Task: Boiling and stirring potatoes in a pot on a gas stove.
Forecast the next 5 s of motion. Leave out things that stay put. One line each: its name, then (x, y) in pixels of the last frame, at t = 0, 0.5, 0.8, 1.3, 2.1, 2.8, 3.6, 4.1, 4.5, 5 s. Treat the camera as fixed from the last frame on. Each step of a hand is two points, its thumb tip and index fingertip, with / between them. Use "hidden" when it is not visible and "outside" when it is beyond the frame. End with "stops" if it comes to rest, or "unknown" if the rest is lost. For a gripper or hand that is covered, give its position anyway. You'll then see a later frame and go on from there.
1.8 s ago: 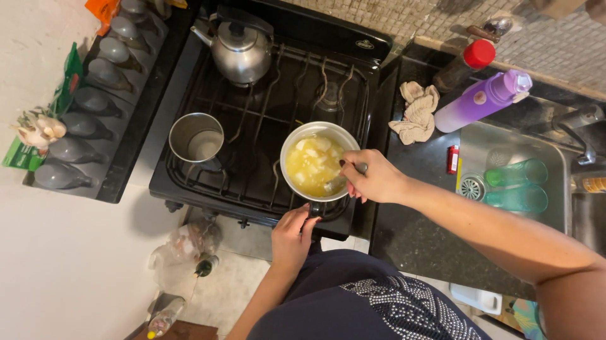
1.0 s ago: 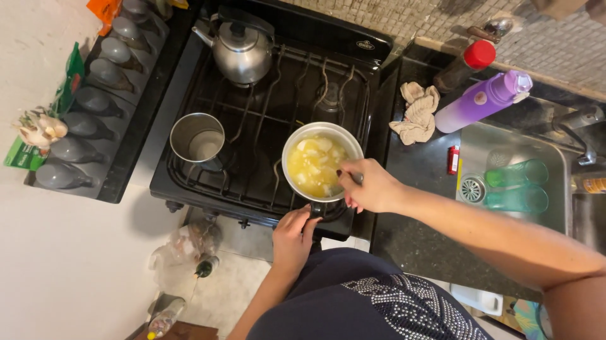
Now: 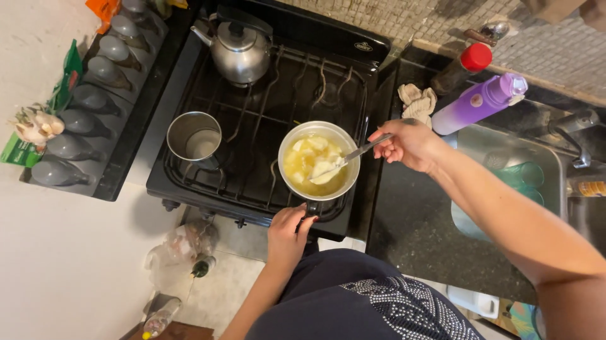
metal table knife: (360, 151) (357, 175) (355, 175) (355, 159) (361, 164) (344, 142) (344, 150) (342, 150) stops
left hand: (314, 216)/(306, 212) (315, 217)/(306, 214) (315, 218)/(308, 214) (316, 219)/(307, 214) (314, 218)/(305, 213) (311, 220)/(304, 213) (299, 213)/(290, 206) stops
right hand: (385, 127)/(375, 141) (373, 177)/(361, 171) (375, 182)/(357, 175) (387, 166)/(365, 160) (378, 164)/(371, 162) (397, 135)/(353, 132) (383, 147)/(344, 146) (350, 157)/(352, 156) (335, 167)/(342, 168) (389, 150)/(353, 145)

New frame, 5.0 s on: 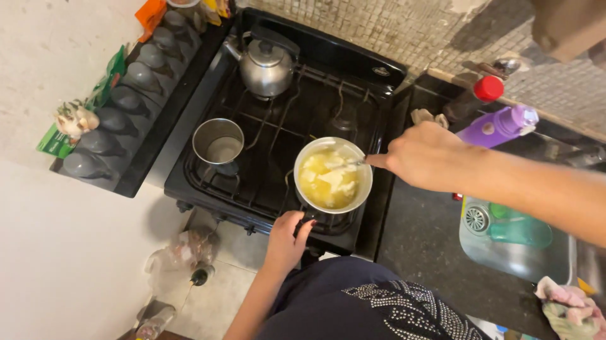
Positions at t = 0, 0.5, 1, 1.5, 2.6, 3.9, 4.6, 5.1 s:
metal table knife: (356, 163) (358, 173) (346, 174) (368, 167) (347, 157) (359, 158) (361, 172) (346, 191)
right hand: (405, 165)/(370, 158) (403, 192)/(371, 170) (382, 189)/(354, 170) (404, 176)/(379, 165) (386, 162)/(354, 155) (362, 154)/(356, 152) (367, 170)/(367, 175) (347, 188)/(347, 189)

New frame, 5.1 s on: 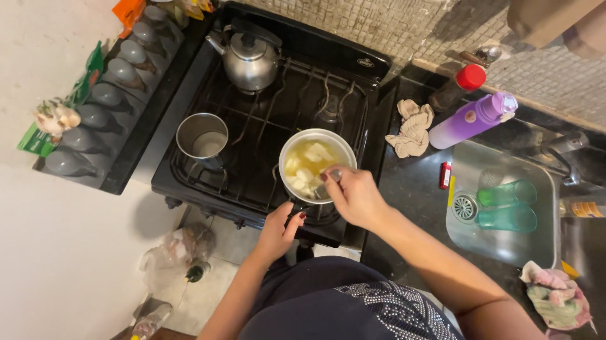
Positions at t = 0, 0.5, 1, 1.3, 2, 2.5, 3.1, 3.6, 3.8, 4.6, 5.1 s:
metal table knife: (327, 182) (347, 152) (341, 160) (341, 160) (326, 172) (305, 144) (343, 164) (333, 172) (325, 170) (336, 157) (328, 188)
left hand: (302, 215)/(293, 220) (295, 212)/(287, 202) stops
right hand: (327, 179)/(328, 180) (376, 149)/(366, 146) (369, 159)/(360, 155) (369, 159)/(361, 155) (340, 167)/(332, 166) (308, 146)/(304, 144) (348, 168)/(343, 162) (347, 174)/(338, 169) (335, 173)/(328, 168) (340, 151)/(338, 154) (340, 193)/(336, 187)

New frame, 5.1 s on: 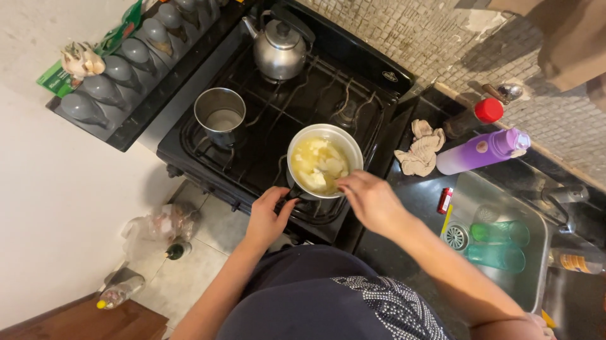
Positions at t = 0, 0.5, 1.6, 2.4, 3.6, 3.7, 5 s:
metal table knife: (335, 182) (372, 166) (343, 151) (330, 139) (322, 174) (343, 141) (342, 145)
right hand: (345, 190)/(343, 183) (397, 167)/(392, 161) (345, 155)/(342, 147) (331, 135)/(326, 137) (328, 150)/(323, 149) (342, 143)/(334, 144) (343, 149)/(336, 151)

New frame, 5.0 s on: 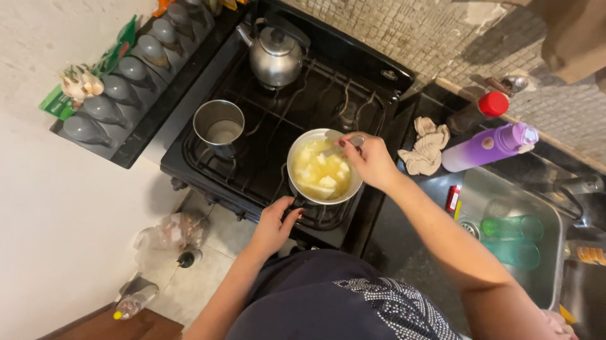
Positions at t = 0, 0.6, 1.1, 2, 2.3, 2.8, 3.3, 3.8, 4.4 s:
metal table knife: (340, 147) (355, 154) (342, 162) (348, 169) (350, 154) (372, 145) (356, 160) (340, 165) (364, 162)
right hand: (342, 152)/(334, 154) (371, 161)/(364, 156) (345, 166)/(339, 160) (352, 165)/(347, 165) (357, 144)/(350, 148) (382, 133)/(382, 142) (368, 140)/(365, 152) (340, 152)/(340, 164) (368, 154)/(363, 159)

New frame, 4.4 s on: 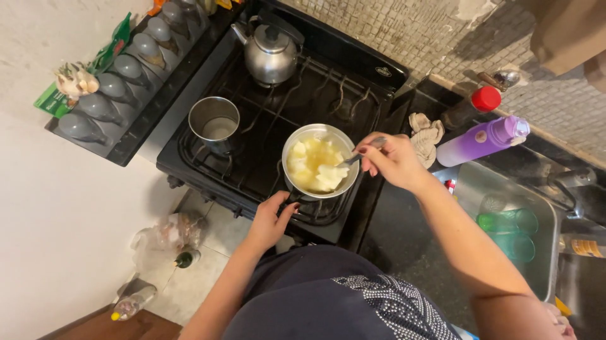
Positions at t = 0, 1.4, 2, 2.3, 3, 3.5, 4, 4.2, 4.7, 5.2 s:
metal table knife: (358, 156) (357, 150) (362, 141) (358, 159) (360, 126) (361, 137) (339, 174) (366, 144) (363, 154) (349, 150)
right hand: (362, 148)/(358, 153) (362, 147)/(357, 145) (374, 132)/(367, 134) (367, 154)/(363, 153) (378, 105)/(371, 115) (379, 124)/(372, 129) (351, 169)/(346, 169) (379, 140)/(373, 139) (374, 151)/(371, 151) (359, 148)/(356, 147)

